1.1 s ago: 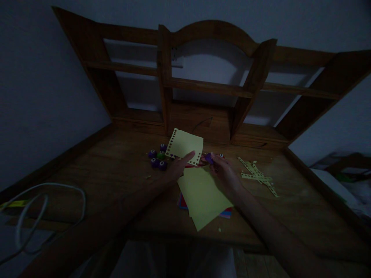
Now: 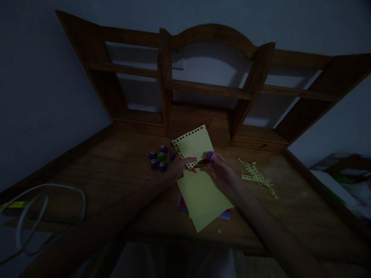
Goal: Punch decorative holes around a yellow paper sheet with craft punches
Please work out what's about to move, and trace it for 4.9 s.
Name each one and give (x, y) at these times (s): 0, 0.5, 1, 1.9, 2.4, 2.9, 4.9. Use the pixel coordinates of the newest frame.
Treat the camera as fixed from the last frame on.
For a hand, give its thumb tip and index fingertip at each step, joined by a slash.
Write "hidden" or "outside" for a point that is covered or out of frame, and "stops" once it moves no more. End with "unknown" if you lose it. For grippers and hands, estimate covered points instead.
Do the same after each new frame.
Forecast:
yellow paper sheet with punched edges: (194, 145) (201, 145) (204, 142) (201, 140) (198, 139) (205, 174) (192, 144)
purple craft punch: (209, 157) (210, 156) (212, 155) (209, 158) (216, 159) (228, 155) (225, 156)
left hand: (197, 159)/(197, 153) (200, 161)/(200, 162) (198, 157)/(196, 159) (191, 149)/(192, 147) (190, 148)/(192, 151) (195, 163)/(192, 171) (182, 146)/(182, 146)
right hand: (213, 158)/(211, 154) (215, 157)/(212, 153) (215, 156)/(213, 153) (211, 157)/(209, 155) (220, 154)/(216, 156) (231, 150)/(227, 154) (231, 150)/(226, 156)

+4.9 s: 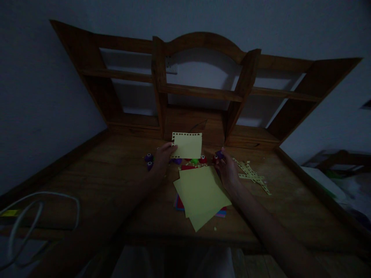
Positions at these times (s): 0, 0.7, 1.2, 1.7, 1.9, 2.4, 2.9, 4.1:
purple craft punch: (219, 156) (213, 159) (210, 160) (209, 160) (210, 160) (209, 159) (208, 157) hidden

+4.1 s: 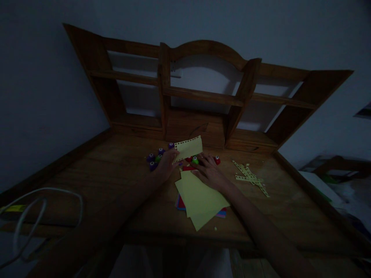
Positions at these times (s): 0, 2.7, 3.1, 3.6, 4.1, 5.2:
yellow paper sheet with punched edges: (188, 148) (189, 145) (187, 142) (184, 148) (186, 146) (188, 140)
green craft punch: (195, 162) (210, 158) (209, 157) (211, 157) (209, 158) (201, 163)
left hand: (183, 162)/(179, 155) (185, 153)/(183, 152) (185, 151)/(184, 150) (188, 157)/(186, 152) (182, 155)/(182, 151) (187, 151)/(187, 158)
right hand: (196, 173)/(192, 165) (207, 159)/(209, 155) (207, 159)/(209, 154) (209, 157)/(210, 154) (207, 159)/(208, 155) (200, 164)/(198, 161)

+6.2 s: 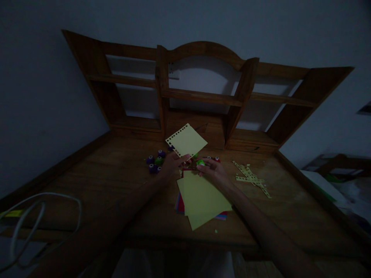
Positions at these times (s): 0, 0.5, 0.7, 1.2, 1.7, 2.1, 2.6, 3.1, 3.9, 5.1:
yellow paper sheet with punched edges: (187, 141) (192, 144) (193, 145) (194, 146) (193, 146) (198, 153) (195, 149) (186, 147) (186, 149) (184, 152)
left hand: (189, 157)/(189, 157) (192, 160)/(192, 157) (192, 161)/(193, 157) (193, 163)/(192, 161) (193, 162)/(193, 159) (193, 164)/(189, 169) (193, 162)/(192, 163) (192, 163)/(192, 160) (192, 163)/(193, 161) (193, 164)/(193, 165)

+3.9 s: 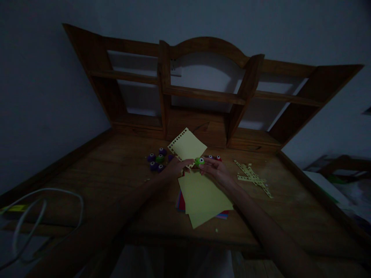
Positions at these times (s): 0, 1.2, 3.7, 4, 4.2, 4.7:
yellow paper sheet with punched edges: (187, 148) (185, 150) hidden hidden hidden (192, 155)

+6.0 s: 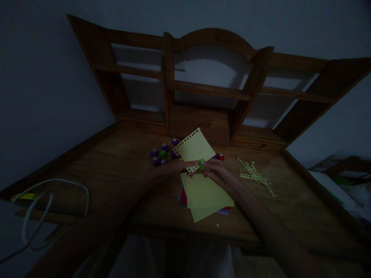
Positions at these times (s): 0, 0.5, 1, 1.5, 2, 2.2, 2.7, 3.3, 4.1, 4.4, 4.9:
right hand: (204, 164)/(204, 166) (202, 164)/(205, 169) (203, 163)/(208, 168) (205, 160)/(209, 166) (207, 157)/(205, 160) (209, 156)/(207, 156) (208, 158)/(207, 160) (206, 159)/(208, 165) (205, 159)/(206, 166) stops

